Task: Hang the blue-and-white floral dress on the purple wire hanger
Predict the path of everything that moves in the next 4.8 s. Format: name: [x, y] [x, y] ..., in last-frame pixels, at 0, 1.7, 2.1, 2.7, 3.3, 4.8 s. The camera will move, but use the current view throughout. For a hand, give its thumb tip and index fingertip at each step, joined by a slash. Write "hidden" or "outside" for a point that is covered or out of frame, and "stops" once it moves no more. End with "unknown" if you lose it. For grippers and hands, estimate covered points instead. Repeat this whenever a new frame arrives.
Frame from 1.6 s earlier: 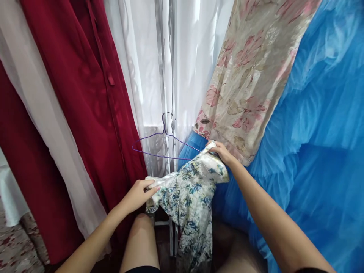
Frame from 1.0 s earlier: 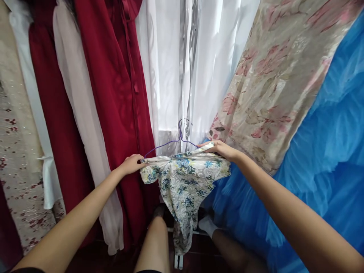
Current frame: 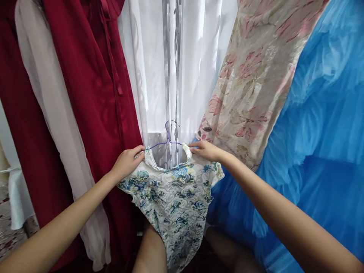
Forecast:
blue-and-white floral dress: [176, 199] [119, 231] [175, 190] [173, 201] [174, 202] [175, 198]
purple wire hanger: [169, 146] [148, 158] [184, 140] [175, 151] stops
right hand: [189, 150]/[186, 148] [176, 185]/[178, 159] [204, 162]/[211, 152] [195, 203]/[191, 212] [178, 204]/[180, 212] [180, 164]/[180, 169]

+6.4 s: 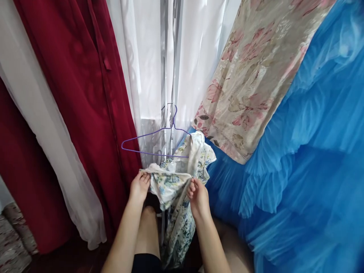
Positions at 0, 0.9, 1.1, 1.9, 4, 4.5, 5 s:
blue-and-white floral dress: [181, 190] [199, 237] [179, 234] [156, 196] [172, 192] [167, 192] [163, 193]
purple wire hanger: [169, 136] [169, 136] [169, 136] [169, 136] [149, 134] [153, 136] [159, 138]
left hand: [145, 173]/[144, 176] [186, 244]/[188, 245] [159, 226]/[155, 231] [136, 147]/[137, 149] [149, 148]/[149, 133] unknown
right hand: [194, 179]/[192, 185] [211, 224]/[198, 228] [205, 248]/[212, 244] [189, 161]/[182, 159] [207, 217]/[188, 207] unknown

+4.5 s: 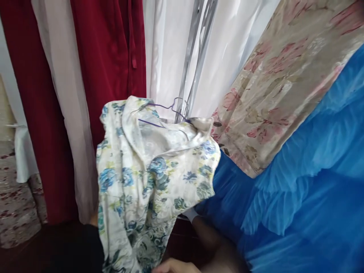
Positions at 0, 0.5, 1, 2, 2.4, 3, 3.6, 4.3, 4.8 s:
blue-and-white floral dress: [174, 189] [169, 189] [165, 189] [169, 185] [174, 186] [177, 187] [170, 190] [167, 171] [173, 217]
purple wire hanger: [170, 133] [178, 136] stops

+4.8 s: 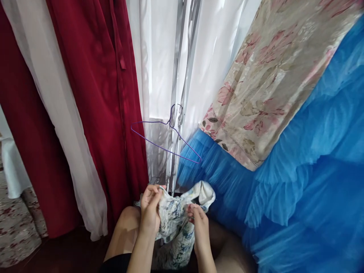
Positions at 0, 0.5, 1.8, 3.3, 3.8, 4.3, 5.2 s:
blue-and-white floral dress: [176, 220] [174, 239] [169, 200] [176, 187] [100, 219] [173, 182] [170, 190]
purple wire hanger: [168, 134] [168, 134] [168, 134] [164, 121] [125, 148] [195, 126] [187, 136]
left hand: [161, 189]/[157, 193] [179, 209]/[177, 209] [139, 181]/[135, 188] [145, 130]/[143, 135] unknown
right hand: [193, 202]/[189, 208] [167, 255]/[165, 241] [194, 151]/[195, 153] [219, 125]/[208, 128] [176, 182]/[176, 147] [215, 158]/[221, 150] [177, 203]/[175, 217]

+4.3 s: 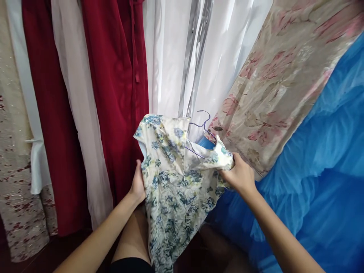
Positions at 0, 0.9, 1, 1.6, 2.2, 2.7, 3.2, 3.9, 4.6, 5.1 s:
blue-and-white floral dress: [179, 186] [176, 194] [176, 196] [187, 194] [191, 192] [187, 193] [188, 194] [181, 187] [193, 203] [198, 245]
purple wire hanger: [202, 135] [196, 144] stops
left hand: [139, 161]/[156, 158] [173, 210]/[169, 195] [173, 211]/[168, 195] [190, 220]/[193, 221] [191, 199]/[196, 196] [192, 142]/[195, 141] [189, 153]/[192, 144] [160, 133]/[157, 125] [158, 173]/[151, 169] [196, 204]/[205, 211]
right hand: [219, 165]/[225, 157] [183, 206]/[181, 221] [186, 206]/[185, 221] [191, 219]/[197, 235] [191, 223]/[201, 234] [190, 226]/[196, 236] [190, 153]/[187, 162] [186, 170]/[189, 178] [207, 195]/[204, 202] [189, 219]/[191, 231]

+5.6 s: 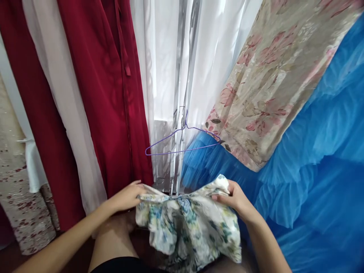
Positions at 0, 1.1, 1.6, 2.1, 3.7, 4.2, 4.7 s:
blue-and-white floral dress: [191, 226] [181, 182] [187, 194] [178, 193] hidden hidden [168, 190]
purple wire hanger: [184, 136] [184, 136] [184, 136] [184, 136] hidden [174, 138] [174, 138]
left hand: [150, 200]/[150, 203] [153, 142]/[156, 143] unknown
right hand: [213, 197]/[212, 192] [222, 154]/[219, 152] [222, 139]/[211, 144] [224, 149]/[211, 151] unknown

